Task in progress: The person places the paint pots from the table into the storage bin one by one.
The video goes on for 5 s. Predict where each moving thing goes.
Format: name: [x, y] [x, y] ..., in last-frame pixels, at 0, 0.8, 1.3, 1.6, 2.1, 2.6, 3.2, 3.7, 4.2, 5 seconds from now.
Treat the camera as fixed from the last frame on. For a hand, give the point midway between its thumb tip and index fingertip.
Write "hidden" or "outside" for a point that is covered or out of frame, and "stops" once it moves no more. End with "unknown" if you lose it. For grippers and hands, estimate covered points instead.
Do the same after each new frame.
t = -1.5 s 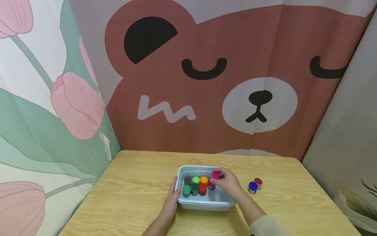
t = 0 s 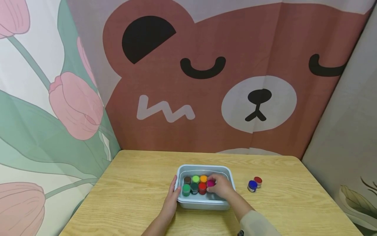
right hand: [208, 186] [209, 186] [209, 185] [210, 181] [225, 173] [241, 171] [251, 177] [253, 181] [254, 184] [252, 184]

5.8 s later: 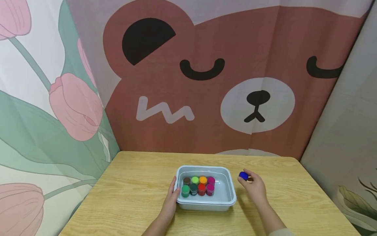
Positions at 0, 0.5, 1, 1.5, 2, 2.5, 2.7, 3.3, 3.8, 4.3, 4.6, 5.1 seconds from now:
blue paint pot: [243, 177] [231, 174] [218, 176] [205, 183] [200, 189] [199, 191] [199, 191] [199, 193] [199, 195] stops
right hand: [243, 175] [231, 171] [216, 175] [202, 184] [198, 191] [197, 193] [197, 193] [196, 195] [197, 194] [204, 186] [213, 181] [231, 173]

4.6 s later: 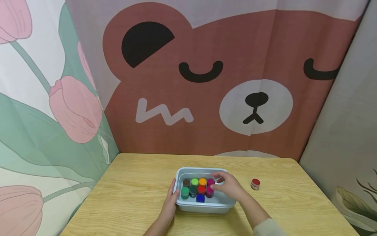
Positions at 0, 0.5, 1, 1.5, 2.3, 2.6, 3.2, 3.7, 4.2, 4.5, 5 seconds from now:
dark red paint pot: [255, 184] [255, 184] [255, 184] [255, 184] [256, 183] [255, 183] [254, 183] [248, 176] [237, 172] [229, 173] [212, 180]
right hand: [213, 182] [230, 175] [247, 173] [256, 176] [257, 180] [257, 180] [255, 180] [248, 174] [238, 170] [228, 171] [211, 180]

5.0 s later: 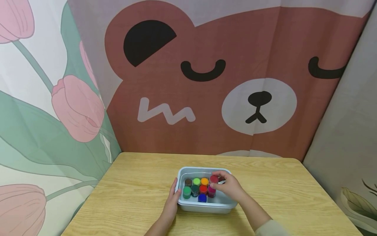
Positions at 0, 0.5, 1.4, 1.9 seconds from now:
dark red paint pot: [214, 180] [210, 188] [209, 193] [208, 194]
right hand: [213, 180] [208, 190] [208, 196] [208, 197]

